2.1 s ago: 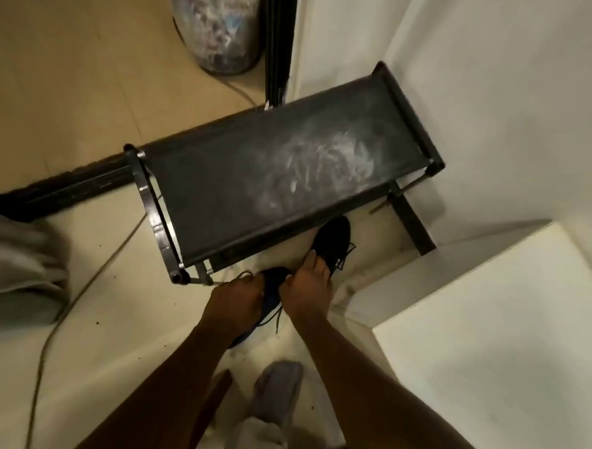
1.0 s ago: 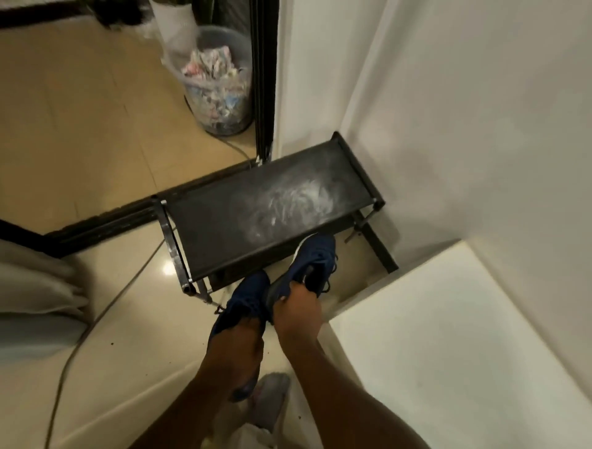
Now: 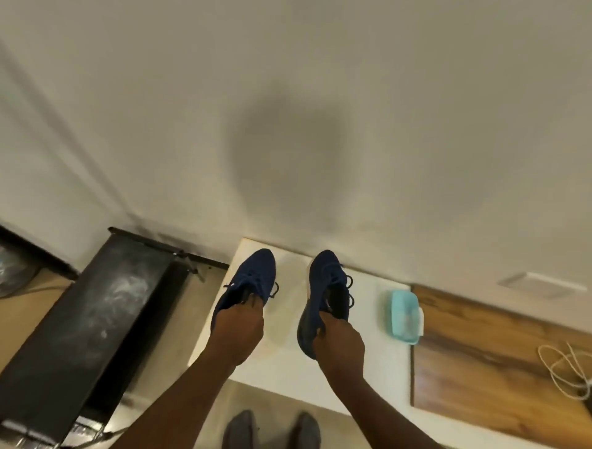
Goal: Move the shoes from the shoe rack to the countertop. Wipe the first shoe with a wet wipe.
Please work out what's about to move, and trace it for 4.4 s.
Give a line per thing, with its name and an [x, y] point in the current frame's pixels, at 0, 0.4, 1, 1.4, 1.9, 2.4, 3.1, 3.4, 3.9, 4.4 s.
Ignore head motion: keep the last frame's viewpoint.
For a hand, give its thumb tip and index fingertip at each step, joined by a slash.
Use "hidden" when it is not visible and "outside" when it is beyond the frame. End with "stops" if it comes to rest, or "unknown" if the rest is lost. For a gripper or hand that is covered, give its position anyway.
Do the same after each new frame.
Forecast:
navy blue sneaker: [244, 294] [266, 303] [267, 307] [264, 306] [266, 305] [266, 314] [263, 323] stops
navy blue sneaker: [326, 298] [347, 326] [344, 327] [343, 332] [341, 351] [341, 368] [345, 353] [347, 357] stops
left hand: [253, 316]/[254, 298] [260, 354]/[267, 319] [283, 332]/[277, 323] [284, 330]/[276, 332] [281, 333]/[273, 339] [289, 359]/[288, 350] [364, 336]/[357, 334] unknown
right hand: [324, 328]/[316, 316] [332, 368]/[333, 357] [320, 362]/[329, 355] [323, 364]/[329, 366] [323, 364]/[332, 365] [325, 377]/[328, 370] [384, 360]/[379, 349] [386, 354]/[381, 346] [420, 343]/[419, 337] [418, 327]/[431, 327]

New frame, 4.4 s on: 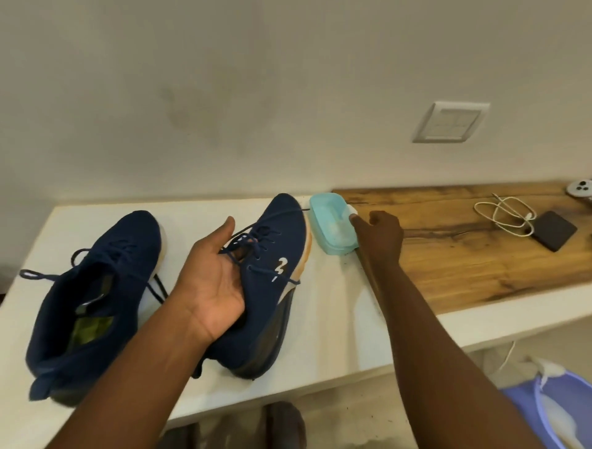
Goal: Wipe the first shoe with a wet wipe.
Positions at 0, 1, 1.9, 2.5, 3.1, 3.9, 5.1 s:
navy blue sneaker: [264, 285] [259, 290] [230, 294] [216, 293] [215, 296] [215, 295] [228, 295]
white wet wipe: [348, 218] [355, 216] [315, 224] [277, 238] [247, 243] [240, 243] [275, 236]
left hand: [242, 219]/[272, 234] [238, 215]/[267, 233] [247, 277]/[240, 261] [211, 289]/[231, 260] [203, 285]/[221, 247] [212, 273]/[231, 248] [225, 288]/[233, 265]
right hand: [354, 215]/[369, 214] [362, 216]/[361, 213] [303, 217]/[312, 209] [275, 234]/[280, 226] [261, 274]/[241, 248] [248, 274]/[231, 245] [265, 236]/[265, 229]

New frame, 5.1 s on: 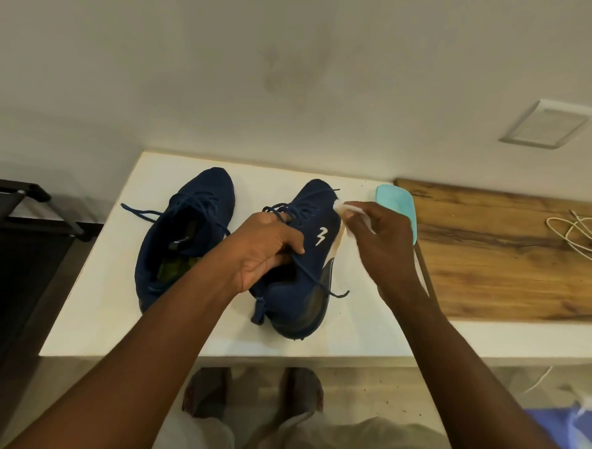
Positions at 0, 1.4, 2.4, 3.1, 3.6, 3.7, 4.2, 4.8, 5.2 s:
navy blue sneaker: [301, 259] [287, 257] [282, 255] [274, 256] [278, 255] stops
white wet wipe: [350, 213] [288, 214] [307, 226] [294, 238] [321, 222] [318, 210] [316, 208] [319, 242] [320, 244]
left hand: [300, 252]/[308, 232] [276, 229]/[288, 222] [266, 225]/[274, 222] [289, 215]/[276, 219] [300, 220]/[282, 220] [301, 222]/[283, 219] [300, 222]/[282, 221] [304, 224]/[284, 222] [303, 231]/[289, 229]
right hand: [347, 210]/[345, 204] [288, 246]/[278, 223] [299, 254]/[304, 223] [289, 275]/[293, 240] [301, 261]/[310, 228] [302, 238]/[313, 207] [309, 210]/[311, 196] [308, 233]/[302, 226] [309, 238]/[304, 232]

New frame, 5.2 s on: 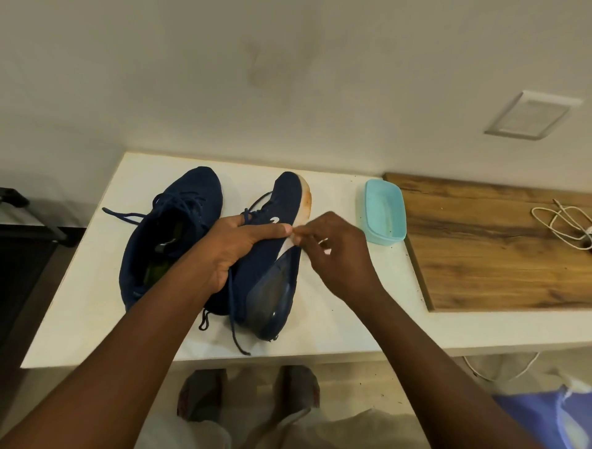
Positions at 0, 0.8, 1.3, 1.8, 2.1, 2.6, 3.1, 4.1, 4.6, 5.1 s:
navy blue sneaker: [268, 257] [277, 268] [271, 266] [270, 267] [269, 267] [272, 267] [273, 269] [259, 278] [265, 282] [266, 289]
white wet wipe: [310, 241] [317, 244] [317, 237] [316, 233] [311, 242] [324, 222] [324, 222] [305, 243] [319, 239] [313, 246]
left hand: [292, 228]/[279, 227] [294, 243]/[254, 241] [314, 257]/[303, 204] [307, 245]/[287, 197] [309, 251]/[289, 199] [317, 261]/[300, 204] [312, 270]/[299, 208] [309, 245]/[285, 203] [317, 265]/[298, 214] [311, 277]/[301, 218]
right hand: [299, 235]/[293, 229] [308, 236]/[304, 230] [310, 231]/[305, 224] [314, 225]/[305, 221] [304, 236]/[295, 229] [326, 218]/[320, 207] [325, 213]/[320, 210] [305, 237]/[293, 233] [312, 230]/[311, 229] [314, 238]/[307, 239]

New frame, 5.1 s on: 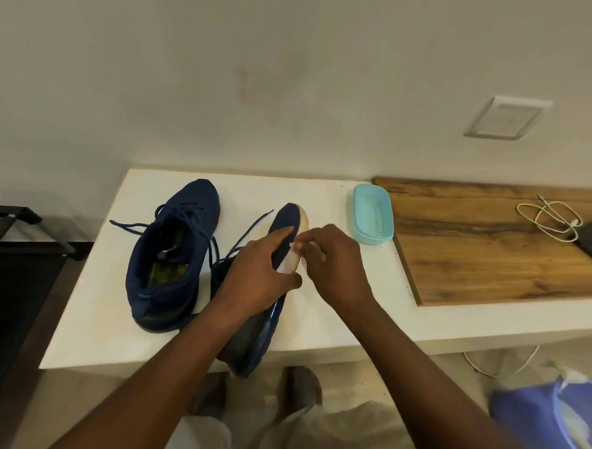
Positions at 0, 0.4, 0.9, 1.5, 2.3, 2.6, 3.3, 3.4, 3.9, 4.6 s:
navy blue sneaker: [260, 289] [250, 305] stops
white wet wipe: [302, 247] [291, 263] [314, 241] [316, 242] [304, 238] [308, 233] [305, 235] [305, 245] [308, 233] [308, 251]
left hand: [301, 276]/[290, 223] [298, 290]/[285, 233] [299, 273]/[284, 224] [297, 270]/[282, 223] [296, 270]/[281, 224] [297, 273]/[282, 219] [300, 277]/[284, 221] stops
right hand: [303, 240]/[297, 241] [297, 258]/[288, 263] [311, 219]/[309, 220] [316, 222]/[309, 214] [295, 234]/[296, 230] [299, 223]/[299, 224] [296, 227]/[293, 233] [293, 238]/[291, 244] [301, 219]/[302, 225] [303, 238]/[303, 246]

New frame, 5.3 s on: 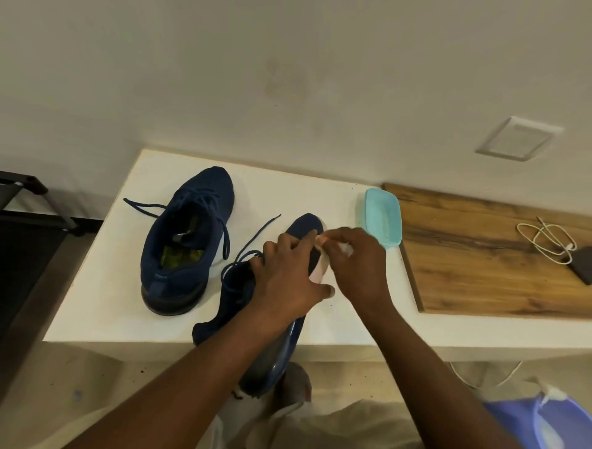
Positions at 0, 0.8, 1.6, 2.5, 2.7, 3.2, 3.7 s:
navy blue sneaker: [274, 304] [310, 327] [314, 304] [326, 269] [311, 238] [300, 286] [289, 285]
white wet wipe: [331, 245] [349, 272] [359, 264] [379, 257] [393, 243] [393, 243] [365, 235]
left hand: [336, 283]/[315, 226] [340, 273]/[335, 264] [288, 254]/[298, 264] [320, 238]/[330, 241] [337, 224]/[339, 231] [340, 302]/[327, 305] [306, 273]/[303, 286]
right hand: [323, 236]/[322, 237] [349, 254]/[347, 256] [363, 247]/[355, 244] [383, 238]/[385, 234] [399, 225]/[405, 221] [387, 231]/[399, 231] [367, 231]/[366, 224]

